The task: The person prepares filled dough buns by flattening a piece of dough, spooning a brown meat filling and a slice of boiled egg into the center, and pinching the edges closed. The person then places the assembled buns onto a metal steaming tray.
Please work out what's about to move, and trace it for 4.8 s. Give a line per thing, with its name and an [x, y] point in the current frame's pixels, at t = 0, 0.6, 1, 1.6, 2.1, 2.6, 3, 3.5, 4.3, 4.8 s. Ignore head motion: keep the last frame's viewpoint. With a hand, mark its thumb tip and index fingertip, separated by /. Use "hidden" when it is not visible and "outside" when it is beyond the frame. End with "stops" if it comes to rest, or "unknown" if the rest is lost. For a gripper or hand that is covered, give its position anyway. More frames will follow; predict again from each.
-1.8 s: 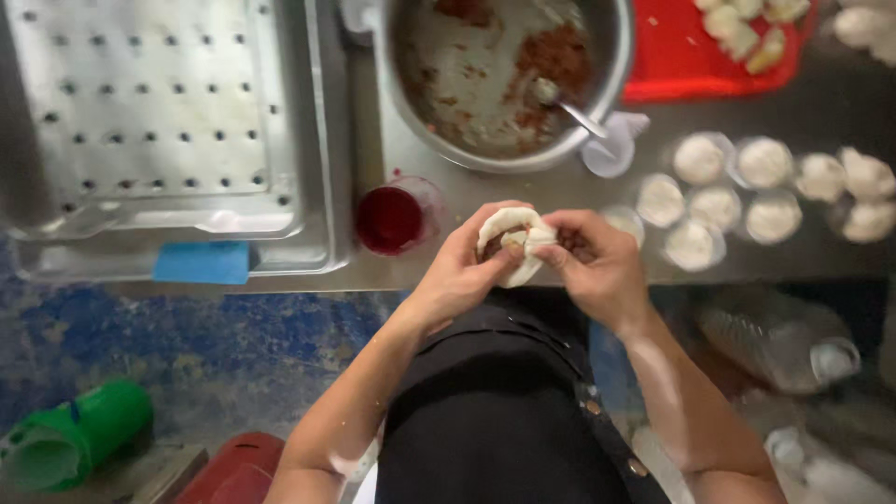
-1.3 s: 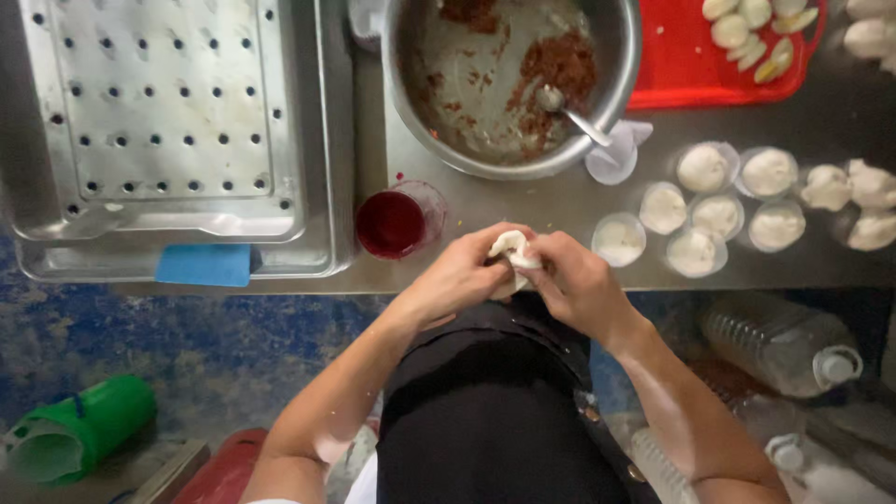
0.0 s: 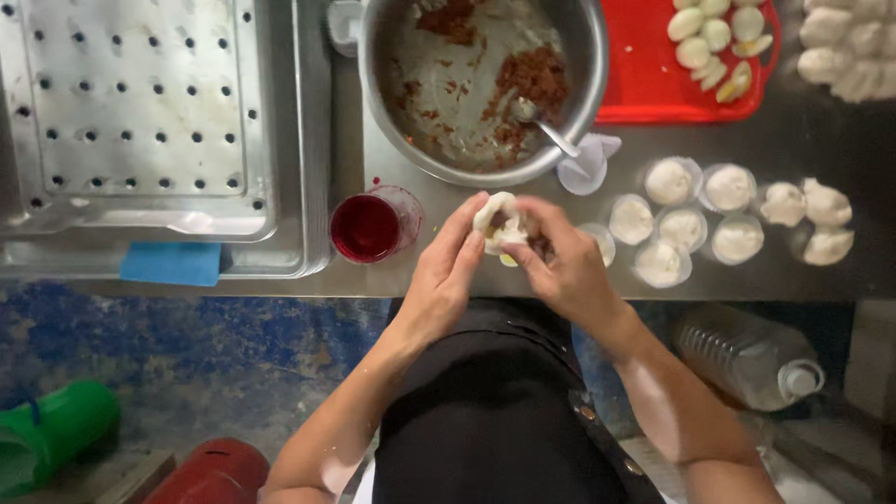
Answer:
filled white dough bun: [500, 224] [522, 228] [441, 256] [438, 246] [467, 217] [506, 214] [583, 237] [695, 210] [730, 196] [799, 250]
white paper liner: [582, 169] [582, 169] [582, 169] [582, 169] [582, 169] [582, 169] [582, 169] [583, 160] [695, 192] [791, 254]
left hand: [475, 241]/[481, 201] [489, 242]/[507, 187] [442, 273]/[464, 204] [438, 232]/[482, 203] [440, 211]/[481, 180] [474, 178]/[522, 202] [549, 219]/[553, 205] [588, 199]/[576, 172] [631, 196]/[664, 186] [736, 256]/[733, 252]
right hand: [509, 242]/[524, 214] [527, 243]/[534, 218] [489, 254]/[498, 222] [474, 253]/[474, 230] [491, 224]/[496, 208] [506, 235]/[509, 199] [560, 267]/[575, 223] [649, 236]/[678, 205] [639, 230]/[679, 185] [745, 257]/[797, 252]

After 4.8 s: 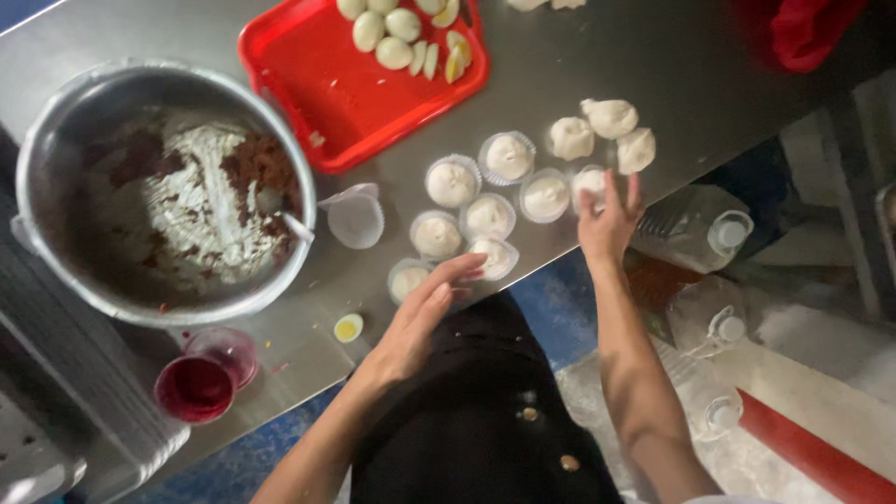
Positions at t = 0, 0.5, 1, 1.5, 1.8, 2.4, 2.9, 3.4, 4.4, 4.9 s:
white dough piece: [636, 150] [641, 170] [298, 360] [232, 407] [198, 446] [253, 372] [240, 332] [270, 320] [285, 319] [195, 304]
metal spoon: [287, 217] [287, 217] [287, 217] [287, 217] [287, 217] [196, 173] [228, 197] [283, 206] [266, 248] [269, 253]
left hand: [445, 294]/[479, 262] [321, 273]/[377, 245] [263, 280]/[329, 207] [114, 364]/[187, 280] [193, 474]/[238, 399] [257, 366]/[276, 347] [230, 325]/[255, 312] [264, 314]/[290, 306] [283, 319]/[294, 295] [158, 313]/[181, 283]
right hand: [578, 196]/[614, 171] [651, 163]/[649, 156] [258, 381]/[221, 323] [185, 432]/[159, 345] [234, 412]/[232, 396] [224, 172]/[234, 156] [250, 183]/[226, 190] [303, 199]/[289, 205] [297, 238]/[290, 238] [310, 227]/[284, 222]

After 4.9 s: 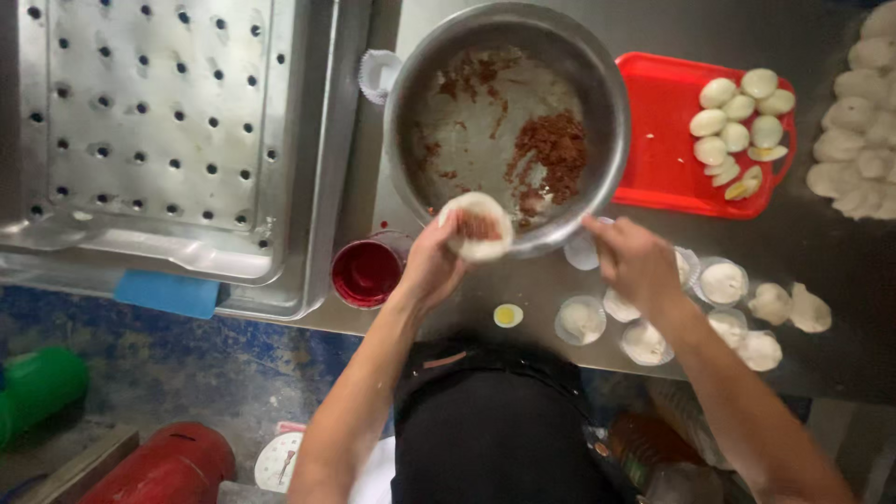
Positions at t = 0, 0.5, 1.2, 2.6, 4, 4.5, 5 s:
white dough piece: [477, 227] [514, 274] [495, 232] [464, 241] [476, 298] [488, 294] [502, 293]
metal spoon: [549, 232] [537, 227] [545, 255] [514, 262] [556, 212] stops
boiled egg slice: [508, 315] [508, 315] [508, 315] [508, 315] [505, 290] [518, 304] [509, 305]
left hand: [446, 209]/[472, 200] [496, 255]/[521, 258] [472, 218]/[501, 208] [444, 228]/[466, 222] [486, 297]/[487, 288] [493, 286]/[503, 280] [509, 301]/[509, 273]
right hand: [599, 242]/[583, 222] [565, 235]/[548, 225] [575, 295]/[567, 267] [549, 302]/[540, 269] [504, 293]/[511, 276] [512, 316]/[518, 284] [520, 331]/[523, 306]

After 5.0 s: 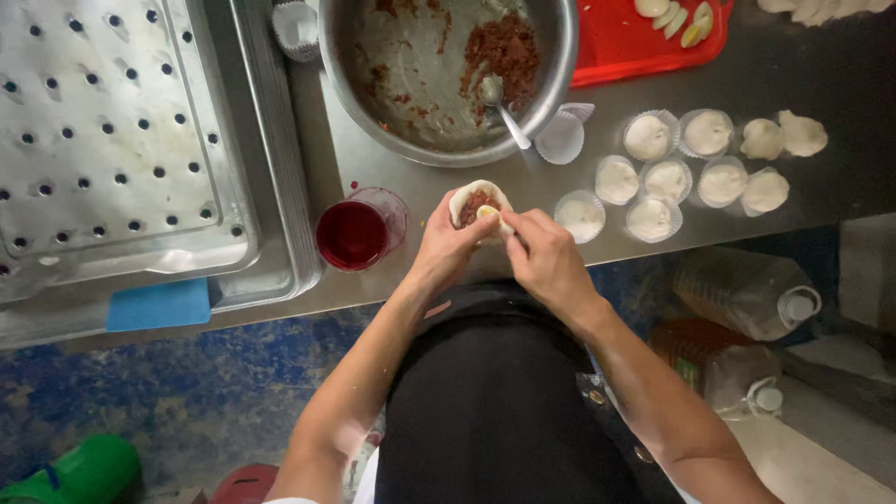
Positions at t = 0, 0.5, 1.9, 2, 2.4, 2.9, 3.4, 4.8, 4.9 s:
white dough piece: [479, 209] [482, 226] [504, 231] [503, 225] [510, 226] [511, 232] [512, 206] [514, 196] [502, 204]
boiled egg slice: [487, 214] [486, 225] [508, 236] [505, 231] [507, 227] [509, 222] [512, 218] hidden hidden
left hand: [490, 216]/[482, 192] [487, 230]/[485, 198] [508, 247]/[513, 201] [513, 238]/[514, 199] [507, 229]/[522, 201] [509, 232]/[524, 200] [489, 201]/[503, 179] [502, 196]/[488, 142] [479, 192]/[489, 140]
right hand: [506, 235]/[500, 209] [516, 232]/[517, 209] [533, 243]/[526, 209] [527, 239]/[527, 212] [529, 243]/[537, 189] [525, 238]/[526, 207] [528, 221]/[536, 210] [514, 225]/[519, 190] [518, 227]/[525, 204]

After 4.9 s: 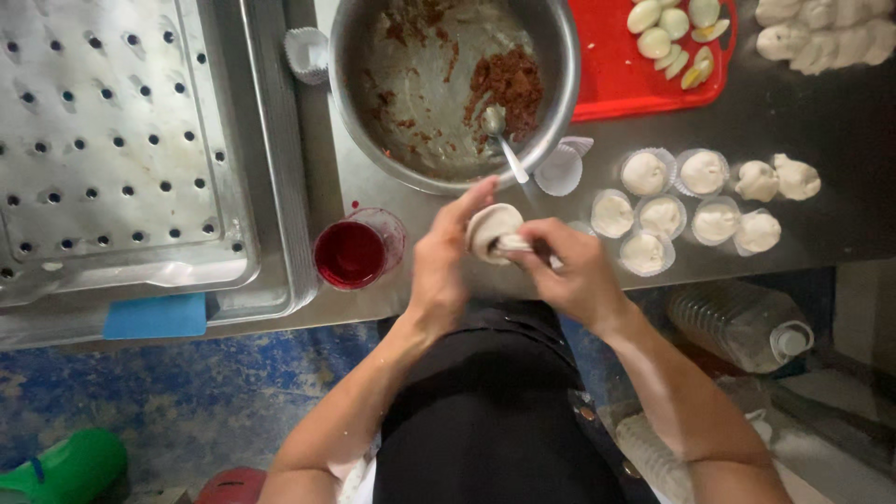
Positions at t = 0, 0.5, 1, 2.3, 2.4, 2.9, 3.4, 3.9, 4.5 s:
white dough piece: [496, 234] [496, 256] [494, 251] [478, 239] [476, 256] [503, 266] [533, 173] [587, 188] [697, 150]
white paper liner: [559, 171] [559, 171] [559, 171] [559, 171] [559, 171] [559, 171] [531, 174] [580, 185] [696, 149]
left hand: [470, 226]/[483, 173] [476, 269]/[503, 223] [470, 232]/[519, 206] [437, 210]/[482, 205] [436, 207]/[491, 208] [483, 235]/[498, 219] [516, 198]/[506, 186] [505, 176]/[524, 164] [576, 213]/[566, 196]
right hand: [513, 255]/[520, 233] [525, 270]/[523, 230] [509, 268]/[507, 256] [492, 267]/[486, 223] [486, 295]/[483, 229] [502, 293]/[500, 236] [547, 183]/[544, 151] [599, 195]/[590, 172] [690, 164]/[719, 131]

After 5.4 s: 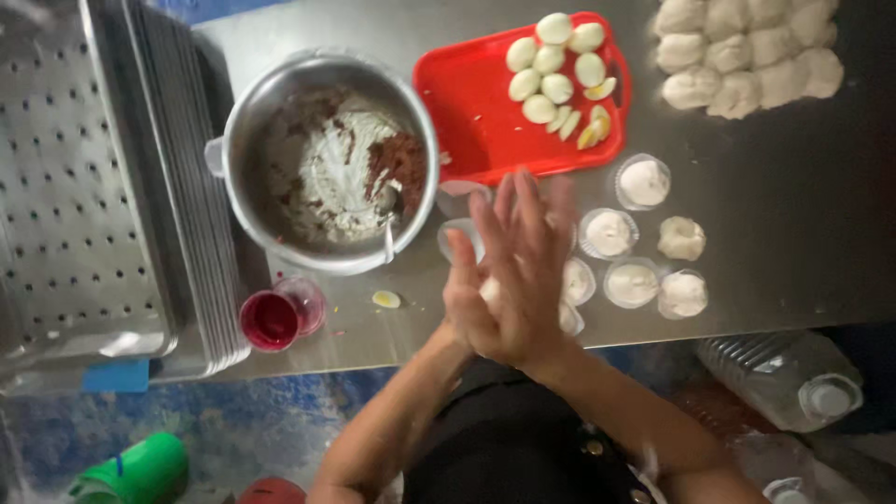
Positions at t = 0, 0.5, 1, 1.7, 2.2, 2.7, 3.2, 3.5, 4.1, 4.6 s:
white dough piece: [491, 293] [375, 323] [328, 344] [436, 283] [443, 267] [412, 284] [344, 234] [344, 239] [350, 250] [339, 252]
metal spoon: [389, 227] [389, 227] [385, 220] [415, 176] [416, 226] [413, 232] [382, 238] [362, 246] [351, 259] [356, 266]
left hand: [446, 231]/[526, 189] [315, 265]/[372, 222] [331, 373]/[333, 351] [420, 284]/[431, 285] [431, 267]/[441, 264] [386, 274]/[414, 266] [326, 231]/[340, 215] [339, 238]/[339, 219] [344, 241]/[351, 225] [336, 242]/[344, 229]
right hand: [493, 270]/[528, 194] [396, 314]/[410, 250] [386, 240]/[408, 226] [440, 197]/[438, 187] [439, 234]/[436, 227] [448, 238]/[442, 235] [414, 290]/[412, 263] [395, 290]/[389, 263] [389, 293]/[375, 263] [397, 294]/[385, 270]

